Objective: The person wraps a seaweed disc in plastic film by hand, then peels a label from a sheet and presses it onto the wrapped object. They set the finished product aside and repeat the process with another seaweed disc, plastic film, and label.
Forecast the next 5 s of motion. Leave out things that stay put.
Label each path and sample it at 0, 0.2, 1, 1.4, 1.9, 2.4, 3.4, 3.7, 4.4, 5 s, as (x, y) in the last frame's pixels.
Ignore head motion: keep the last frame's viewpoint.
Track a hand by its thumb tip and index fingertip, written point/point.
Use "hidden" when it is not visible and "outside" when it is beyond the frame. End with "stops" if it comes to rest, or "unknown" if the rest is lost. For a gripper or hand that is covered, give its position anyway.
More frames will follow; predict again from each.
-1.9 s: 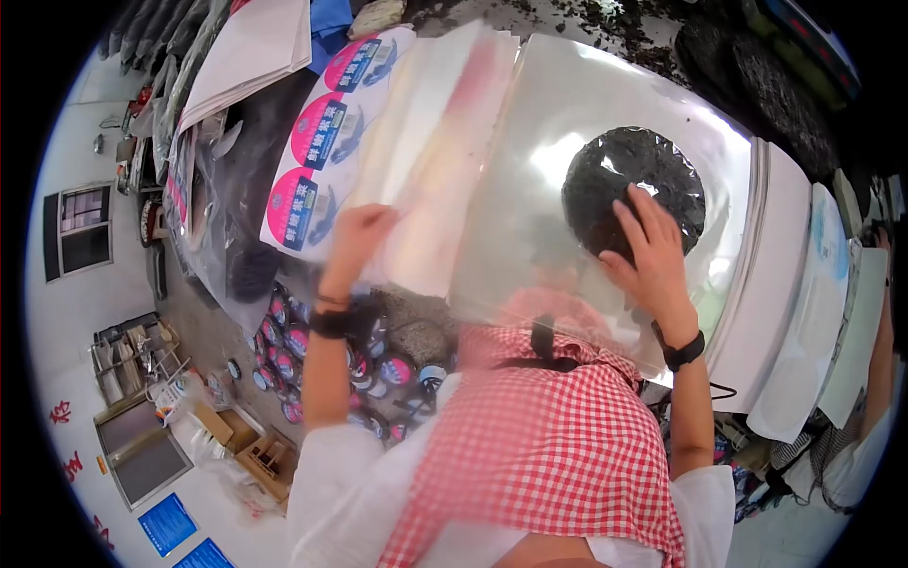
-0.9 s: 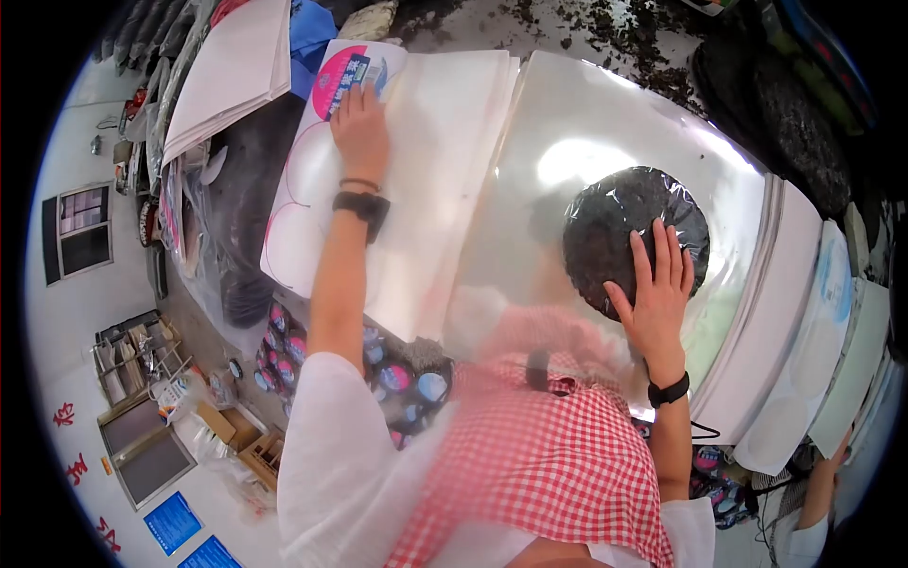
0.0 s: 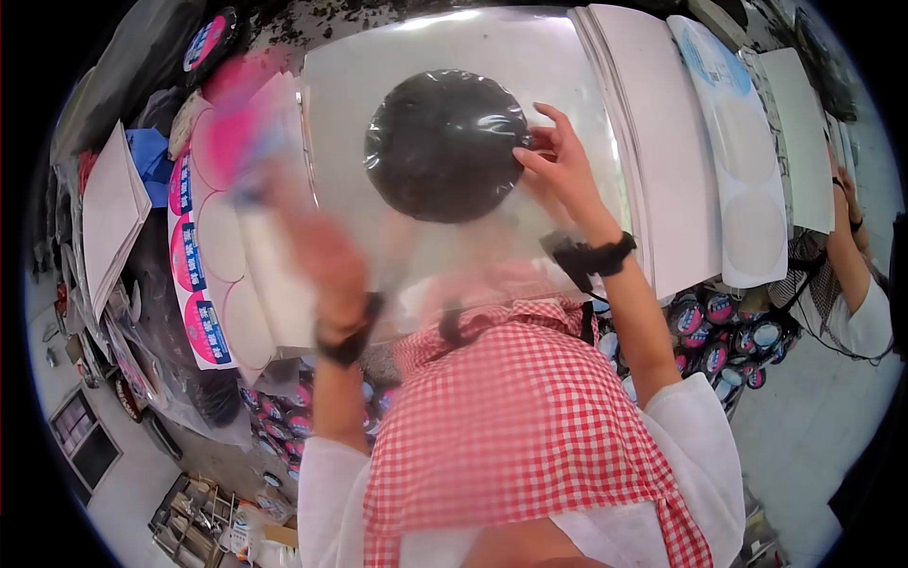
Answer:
seaweed disc: hidden hidden outside outside (480, 158) (476, 149) (466, 157) (466, 147) (465, 133) (464, 135)
round pink label: (244, 125) (445, 133) hidden hidden hidden hidden hidden hidden hidden hidden
clear plastic film sheet: hidden hidden (470, 158) (470, 158) (470, 158) (470, 158) (467, 186) (469, 158) (465, 139) (465, 134)
left hand: (324, 207)/(302, 167) (441, 191)/(446, 157) (163, 418)/(88, 323) (233, 185)/(302, 97) (424, 164)/(394, 129) (423, 158)/(389, 135) (419, 207)/(411, 210) (502, 206)/(461, 172) (472, 170)/(448, 132) (472, 163)/(449, 125)
right hand: (516, 151)/(534, 108) (516, 150)/(530, 109) outside outside (557, 199)/(550, 142) (479, 188)/(472, 146) (485, 219)/(499, 199) (493, 186)/(497, 180) (479, 168)/(467, 133) (475, 170)/(465, 137)

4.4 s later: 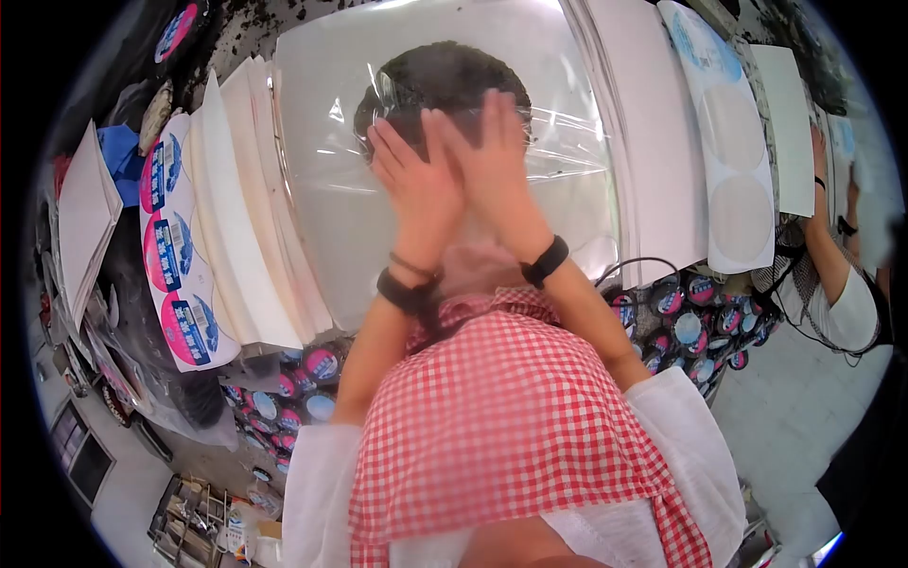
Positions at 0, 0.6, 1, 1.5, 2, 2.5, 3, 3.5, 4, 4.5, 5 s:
clear plastic film sheet: (443, 121) (442, 115) (443, 109) (448, 102) (450, 101) (445, 120) (440, 125) (420, 125) (417, 133) (418, 128) (418, 125)
left hand: (450, 153)/(425, 114) (450, 146)/(425, 106) (450, 146)/(444, 118) (442, 136)/(429, 99) (449, 135)/(428, 96) (464, 130)/(455, 62) (453, 93)/(451, 64) (460, 120)/(474, 88) (463, 113)/(466, 84) (463, 111)/(454, 67) (465, 111)/(456, 74)
right hand: (457, 151)/(444, 114) (453, 153)/(443, 119) (464, 151)/(470, 120) (455, 143)/(462, 109) (454, 136)/(468, 97) (448, 134)/(451, 94) (446, 123)/(446, 81) (474, 126)/(483, 79) (680, 59)/(686, 53) (686, 51)/(689, 44) (690, 55)/(695, 51)

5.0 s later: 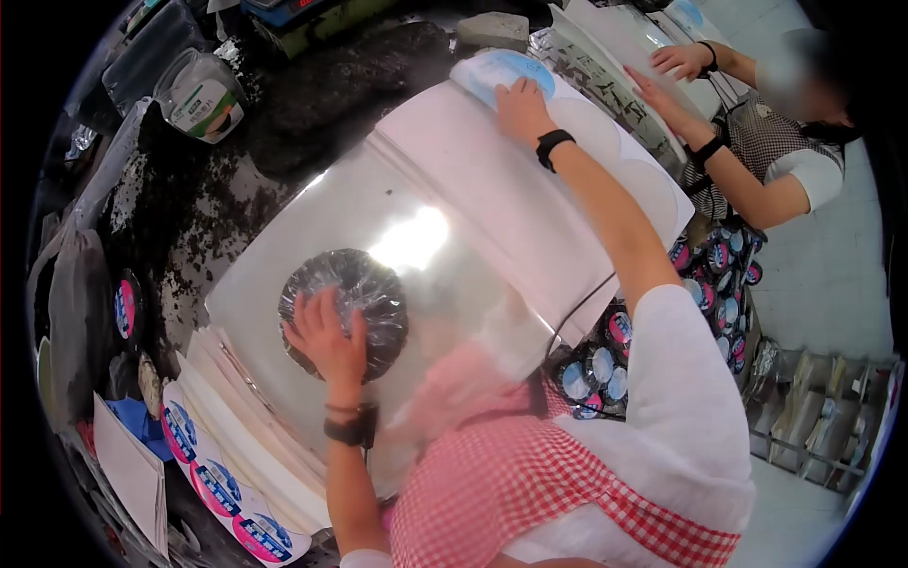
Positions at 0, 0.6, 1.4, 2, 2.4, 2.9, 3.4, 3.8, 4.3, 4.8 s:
seaweed disc: (343, 317) (342, 314) (343, 317) (342, 320) (335, 324) (335, 328) (309, 331) (340, 327) stops
round light blue label: (508, 77) (506, 81) (413, 187) (323, 321) (331, 328) (330, 334) (311, 349) hidden hidden hidden
clear plastic film sheet: (343, 317) (342, 314) (343, 317) (342, 320) (335, 324) (335, 328) (309, 331) (340, 327) stops
left hand: (355, 310)/(330, 287) (356, 310)/(331, 287) (353, 310)/(325, 287) (360, 319)/(338, 302) (349, 324)/(316, 305) (294, 364)/(281, 337) (298, 403)/(267, 393) (252, 478)/(230, 461) (260, 443)/(241, 422) (253, 421)/(239, 422)
right hand: (503, 98)/(506, 90) (496, 114)/(496, 107) (544, 37)/(544, 31) (382, 328)/(341, 329) (317, 313)/(303, 282) (313, 355)/(289, 328) (352, 341)/(342, 306) (381, 347)/(355, 352) stops

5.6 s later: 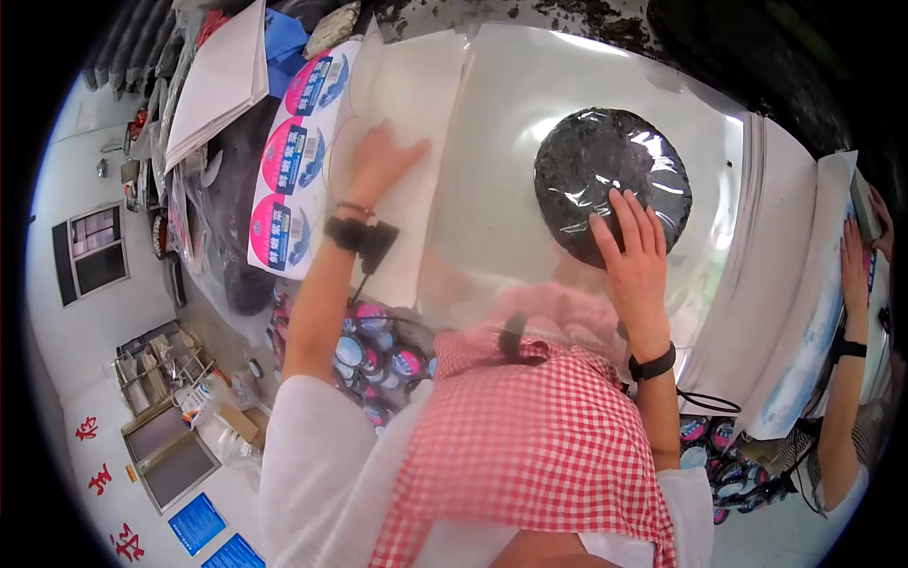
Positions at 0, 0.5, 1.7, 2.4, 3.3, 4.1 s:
round pink label: hidden hidden hidden (310, 79) (238, 84) (619, 180)
left hand: (420, 149)/(388, 122) (424, 140)/(395, 111) (324, 127)/(313, 139) (347, 111)/(347, 93) (215, 120)/(223, 115) (599, 234)/(623, 203)

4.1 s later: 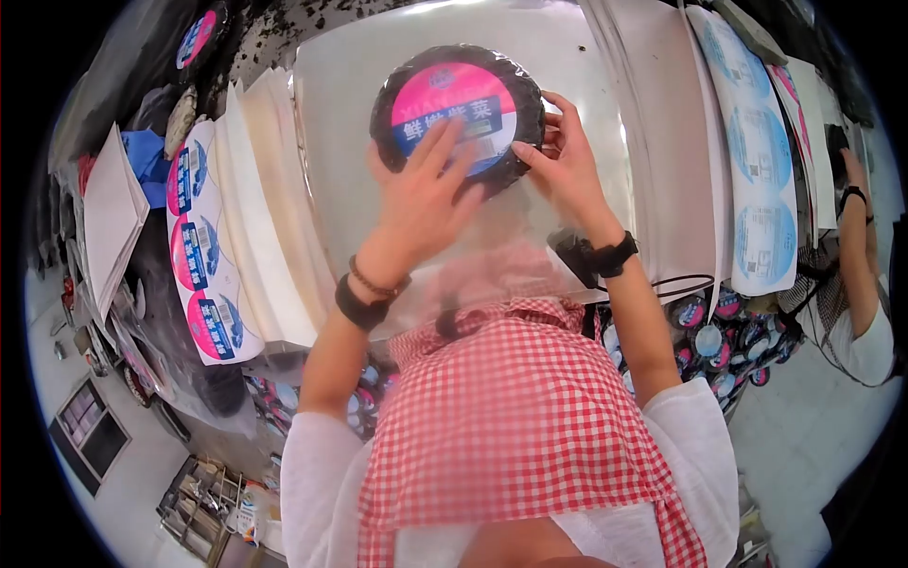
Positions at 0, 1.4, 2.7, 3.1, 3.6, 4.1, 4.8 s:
seaweed disc: (457, 124) (171, 61) (181, 47) stops
seaweed disc: hidden hidden (481, 145) (477, 143) (469, 150) (468, 147) (465, 128)
round pink label: (453, 118) (164, 61) (177, 45) stops
clear plastic film sheet: (457, 124) (171, 61) (181, 47) stops
clear plastic film sheet: (461, 156) (461, 156) (461, 156) (461, 156) (467, 168) (471, 147) (472, 125)
left hand: (469, 178)/(476, 137) (173, 102)/(167, 88) (428, 147)/(399, 121) (414, 140)/(393, 125) (405, 290)/(397, 285) (504, 184)/(455, 136) (472, 161)/(450, 121)
right hand: (515, 147)/(541, 95) (564, 64)/(563, 35) (534, 127)/(554, 96) (463, 188)/(454, 148) (459, 194)/(458, 161) (490, 185)/(501, 170) (495, 184)/(521, 151)

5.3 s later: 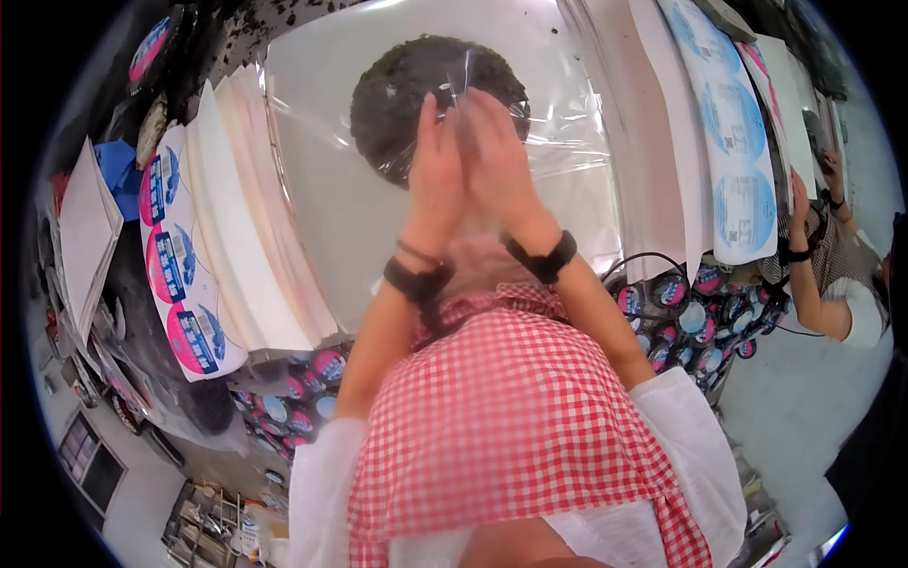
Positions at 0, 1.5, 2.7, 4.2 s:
seaweed disc: (440, 116) (438, 109) (435, 134) (452, 140)
clear plastic film sheet: (440, 114) (442, 102) (433, 149) (399, 128)
left hand: (455, 143)/(446, 104) (425, 135)/(422, 95) (464, 130)/(445, 79) (463, 125)/(459, 110)
right hand: (463, 139)/(463, 90) (438, 125)/(449, 84) (437, 144)/(434, 106) (707, 217)/(713, 217)

